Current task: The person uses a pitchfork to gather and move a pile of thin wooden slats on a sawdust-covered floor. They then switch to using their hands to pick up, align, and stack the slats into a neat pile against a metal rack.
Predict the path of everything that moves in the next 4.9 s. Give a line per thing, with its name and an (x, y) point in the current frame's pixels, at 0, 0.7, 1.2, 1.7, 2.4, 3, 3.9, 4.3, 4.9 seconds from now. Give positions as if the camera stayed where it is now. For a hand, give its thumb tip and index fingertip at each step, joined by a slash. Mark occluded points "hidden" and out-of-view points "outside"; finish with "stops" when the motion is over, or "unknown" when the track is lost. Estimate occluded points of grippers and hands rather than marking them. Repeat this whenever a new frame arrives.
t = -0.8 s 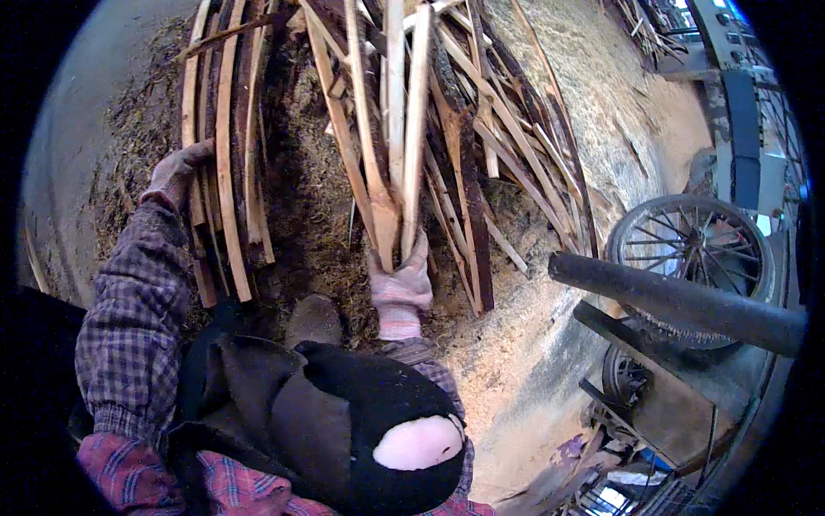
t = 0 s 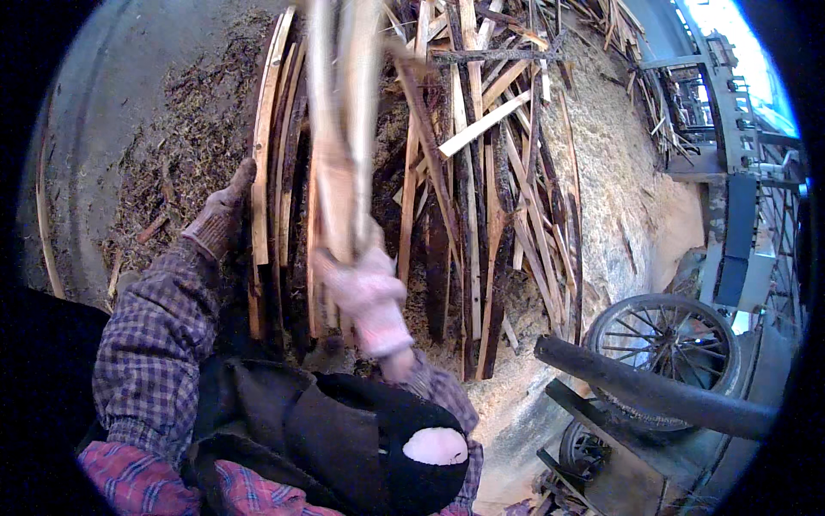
bunch of wooden slats with bark-covered slab: (342, 116) (304, 181) (323, 209) (310, 210) (316, 208) (317, 209) (289, 204) (303, 206) (291, 199)
bunch of long pale and dark slats: (474, 193) (474, 193) (501, 238) (456, 234) (449, 239) stops
bunch of thin wooden slats: hidden hidden (543, 240) (543, 240) (543, 240) (582, 217) (582, 170) (536, 162) (524, 162)
short pale wood piece: (483, 125) (488, 133) (438, 136) (377, 142) stops
left hand: (285, 167)/(295, 181) (307, 178)/(301, 175) (305, 176)/(305, 179) (295, 172)/(296, 176) (294, 172)/(297, 175) (288, 173)/(289, 175) (285, 179)/(289, 180) (284, 177)/(287, 177) (293, 175)/(297, 177)
right hand: (326, 255)/(378, 220) (484, 128)/(513, 140) (501, 340)/(536, 312) (443, 317)/(459, 300) (461, 303)/(498, 284) (553, 285)/(568, 272) (533, 224)/(552, 216) (504, 228)/(526, 220) (485, 262)/(496, 252)

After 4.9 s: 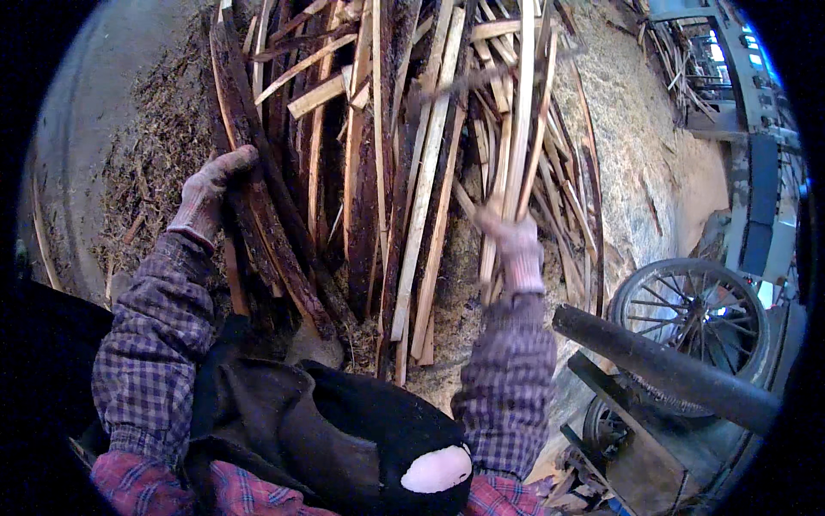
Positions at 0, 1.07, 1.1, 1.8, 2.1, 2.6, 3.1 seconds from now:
bunch of wooden slats with bark-covered slab: (255, 174) (278, 177) (272, 176) (273, 198) stops
bunch of thin wooden slats: (526, 110) (606, 389) (619, 385) (338, 170) stops
pair of thin pale slats: hidden (625, 293) (625, 293) (625, 293) (582, 260) (580, 217) (559, 215)
left hand: (261, 150)/(269, 152) (261, 145)/(272, 145) (259, 145)/(269, 145) (250, 140)/(262, 138) (245, 140)/(258, 139) (222, 144)/(235, 140) (225, 140)/(233, 139)
right hand: (491, 228)/(505, 217) (474, 450)/(478, 419) (484, 444)/(492, 411) (423, 242)/(485, 213) (537, 294)/(587, 292) (553, 273)/(572, 261) (516, 292)/(561, 255)

